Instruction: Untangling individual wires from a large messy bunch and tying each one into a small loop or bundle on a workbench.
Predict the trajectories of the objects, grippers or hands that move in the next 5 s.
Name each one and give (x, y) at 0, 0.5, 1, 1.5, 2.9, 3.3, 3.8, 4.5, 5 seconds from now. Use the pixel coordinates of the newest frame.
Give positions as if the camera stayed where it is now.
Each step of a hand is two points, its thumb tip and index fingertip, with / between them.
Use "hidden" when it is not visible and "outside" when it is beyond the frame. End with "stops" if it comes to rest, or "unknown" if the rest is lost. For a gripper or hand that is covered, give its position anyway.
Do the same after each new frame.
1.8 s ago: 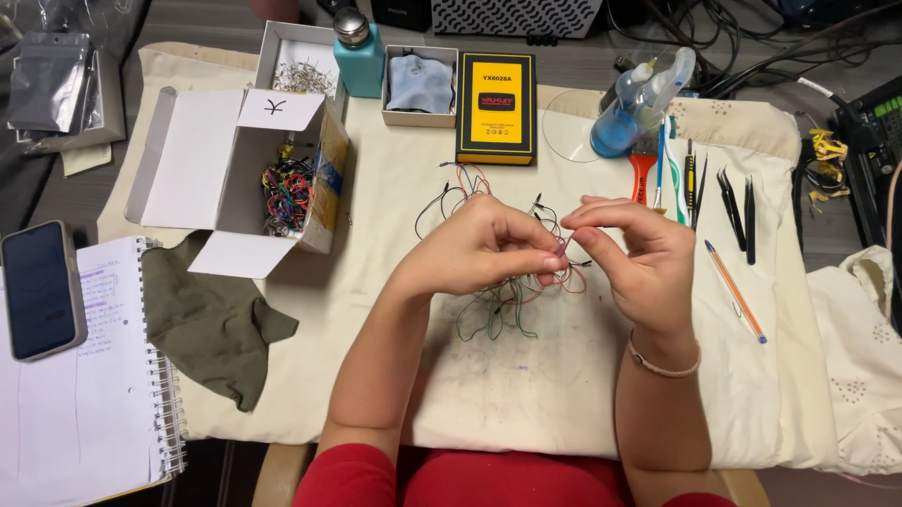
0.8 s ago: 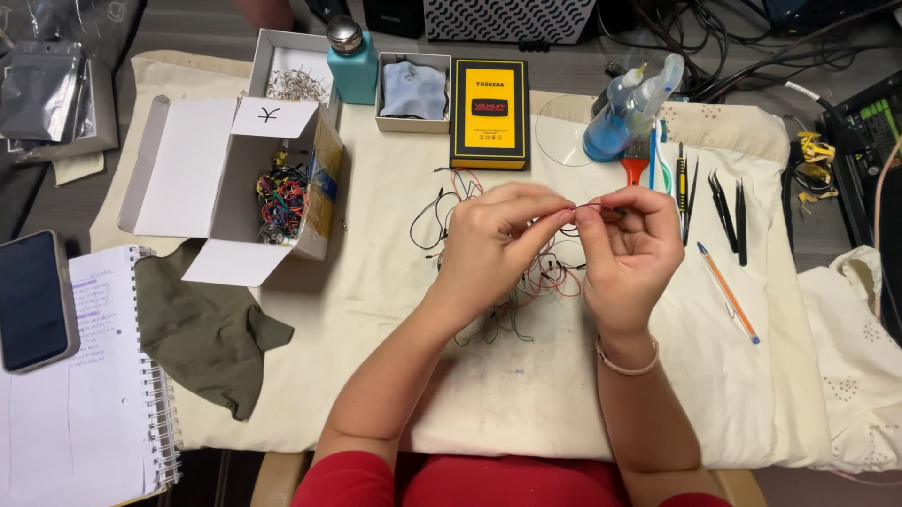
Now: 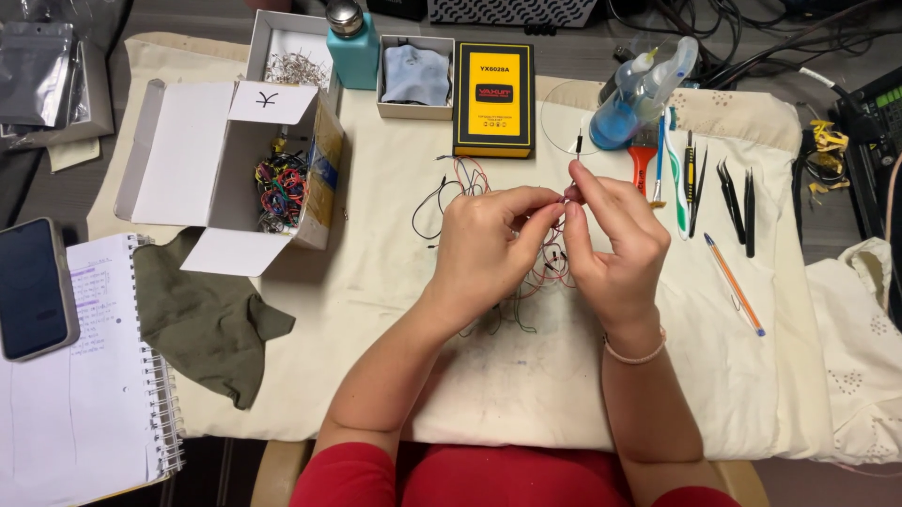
purple jumper wire: (572, 193) (573, 195) (575, 195) (569, 196) (562, 198) (551, 195) (550, 196) (565, 182) (571, 185)
left hand: (549, 205)/(563, 202) (564, 200)/(573, 187) (561, 202)/(570, 193) (544, 197)/(555, 191) (547, 200)/(559, 192) (533, 188)/(541, 186) (530, 187)/(545, 183) (556, 193)/(565, 185) (563, 197)/(568, 190)
right hand: (576, 199)/(572, 164) (581, 199)/(588, 168) (576, 191)/(585, 176) (576, 196)/(592, 187) (572, 196)/(581, 175) (540, 201)/(566, 194) (564, 196)/(567, 199) (558, 198)/(564, 164) (571, 190)/(572, 164)

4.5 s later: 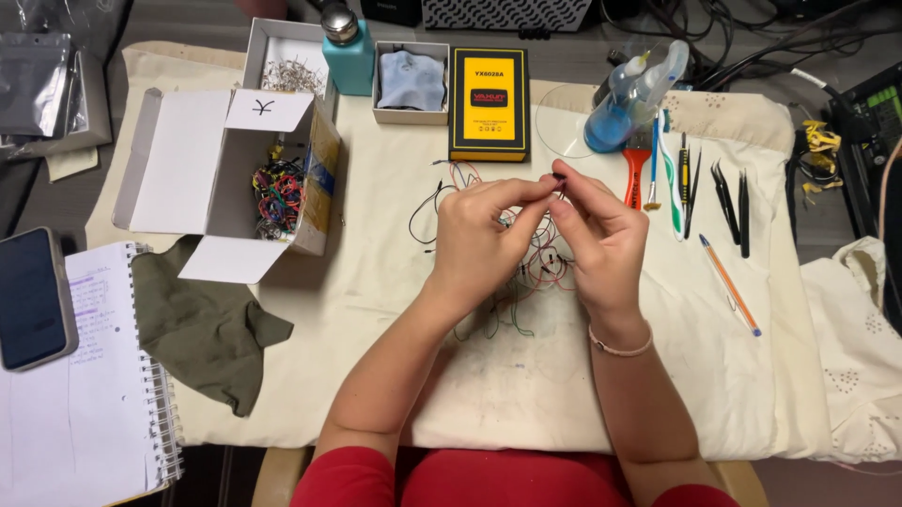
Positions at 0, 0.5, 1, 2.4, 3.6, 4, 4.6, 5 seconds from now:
purple jumper wire: (558, 184) (563, 188) (561, 208) (407, 138) hidden hidden hidden hidden
gray jumper wire: hidden hidden hidden hidden (556, 169) (528, 192) (535, 209) (557, 210)
left hand: (549, 195)/(558, 187) (556, 200)/(560, 192) (549, 209)/(565, 189) (403, 151)/(405, 141) (474, 190)/(478, 210) (513, 202)/(526, 216) (538, 210)/(551, 222) (534, 203)/(542, 201)
right hand: (551, 200)/(557, 167) (564, 193)/(564, 166) (578, 215)/(588, 186) (554, 193)/(543, 167) (639, 180)/(649, 180) (557, 200)/(561, 147) (544, 206)/(522, 183) (577, 214)/(560, 215)

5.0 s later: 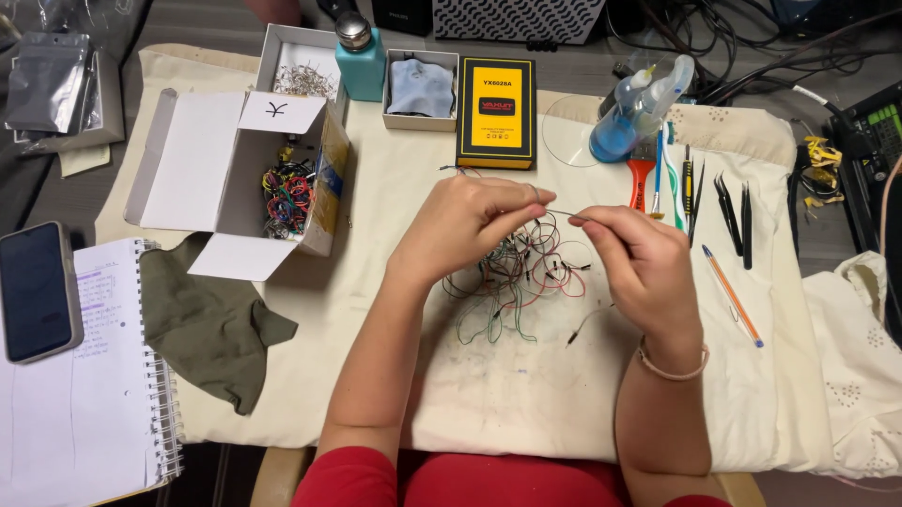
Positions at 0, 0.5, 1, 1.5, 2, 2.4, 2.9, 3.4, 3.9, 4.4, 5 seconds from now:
gray jumper wire: (569, 215) (544, 187) (559, 230) (551, 223) (556, 226) (557, 226) (563, 215) (555, 215) (561, 214) (556, 212) (538, 191)
left hand: (546, 208)/(555, 206) (560, 204)/(571, 184) (555, 242)/(567, 254) (538, 226)/(550, 240) (554, 246)/(565, 242) (553, 242)/(556, 241) (563, 222)/(565, 207) (549, 212)/(553, 203) (547, 206)/(552, 203) (550, 199)/(550, 201) (529, 179)/(533, 173)
right hand: (588, 220)/(571, 221) (548, 244)/(541, 241) (578, 206)/(567, 211) (580, 214)/(563, 213) (567, 227)/(560, 217) (563, 235)/(559, 220) (573, 219)/(569, 209) (576, 220)/(565, 196) (576, 207)/(574, 197) (541, 231)/(573, 195) (557, 212)/(559, 201)

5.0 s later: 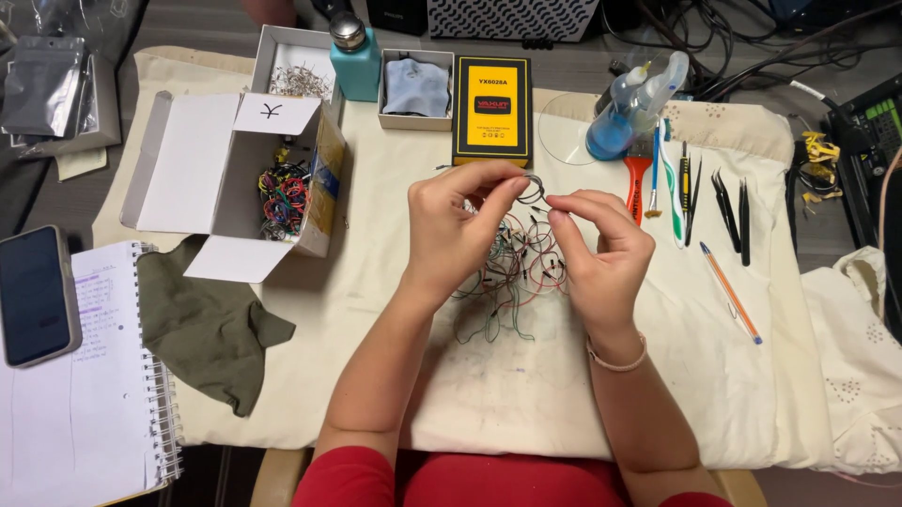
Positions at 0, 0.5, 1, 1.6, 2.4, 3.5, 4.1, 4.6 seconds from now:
gray jumper wire: (530, 189) (552, 196) (560, 196) (569, 202) (558, 219) (333, 137) hidden hidden
left hand: (521, 177)/(525, 171) (539, 191)/(542, 184) (551, 196)/(554, 190) (558, 211)/(558, 201) (544, 222)/(550, 222) (323, 140)/(321, 133) (324, 146)/(282, 119) (529, 219)/(529, 229)
right hand: (550, 210)/(552, 199) (556, 221)/(560, 183) (568, 208)/(565, 192) (575, 201)/(636, 173) (557, 234)/(579, 207) (548, 213)/(556, 184) (558, 213)/(547, 203) (614, 191)/(624, 191)

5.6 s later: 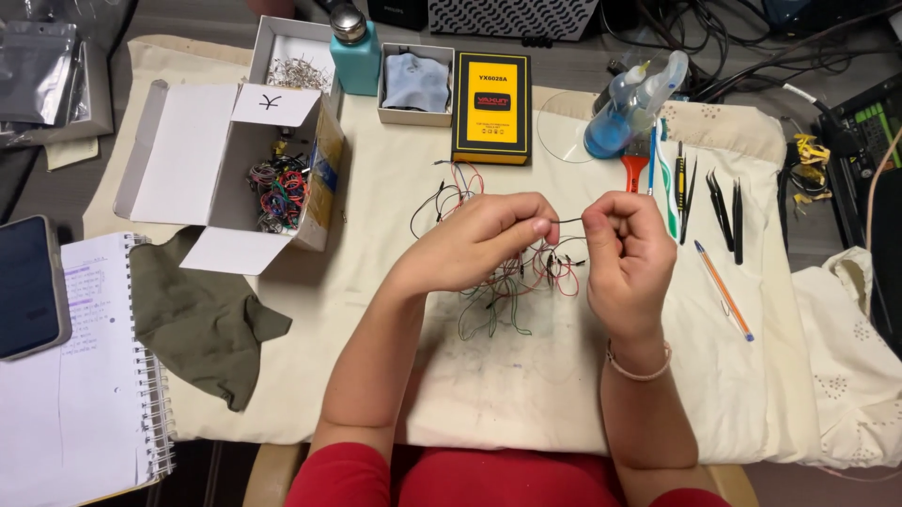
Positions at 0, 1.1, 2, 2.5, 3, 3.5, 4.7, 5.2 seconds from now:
black jumper wire: (569, 220) (577, 268) (556, 212) (542, 173) (571, 222) (560, 235) (556, 256) (560, 225)
left hand: (549, 219)/(545, 245) (565, 287)/(561, 308) (551, 229)/(569, 228) (543, 183)/(558, 167) (557, 226)/(574, 235) (559, 257)/(567, 249) (548, 277)/(552, 269) (557, 226)/(560, 199)
right hand: (592, 209)/(589, 209) (589, 252)/(592, 249) (560, 206)/(545, 211) (534, 234)/(521, 230) (587, 228)/(576, 231) (565, 237)/(563, 226) (557, 257)/(555, 249) (575, 221)/(575, 215)

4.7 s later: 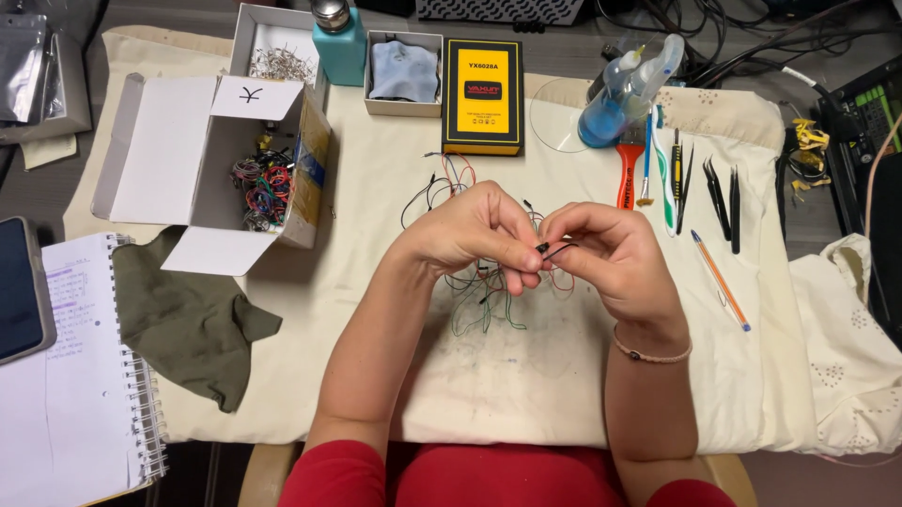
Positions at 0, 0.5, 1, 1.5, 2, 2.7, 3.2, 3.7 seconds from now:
black jumper wire: (547, 249) (551, 217) (543, 205) (548, 195) (549, 198) (537, 184) (545, 183) (561, 182)
left hand: (538, 271)/(543, 262) (548, 218)/(551, 190) (536, 200)/(549, 194) (536, 187)/(546, 181) (538, 188)/(549, 180) (522, 173)/(531, 165) (533, 178)/(540, 173) (541, 184)/(551, 174)
right hand: (548, 250)/(546, 242) (567, 213)/(566, 207) (580, 200)/(562, 185) (564, 193)/(558, 177) (569, 192)/(566, 178) (559, 209)/(568, 210) (552, 189)/(550, 182) (571, 189)/(587, 171)

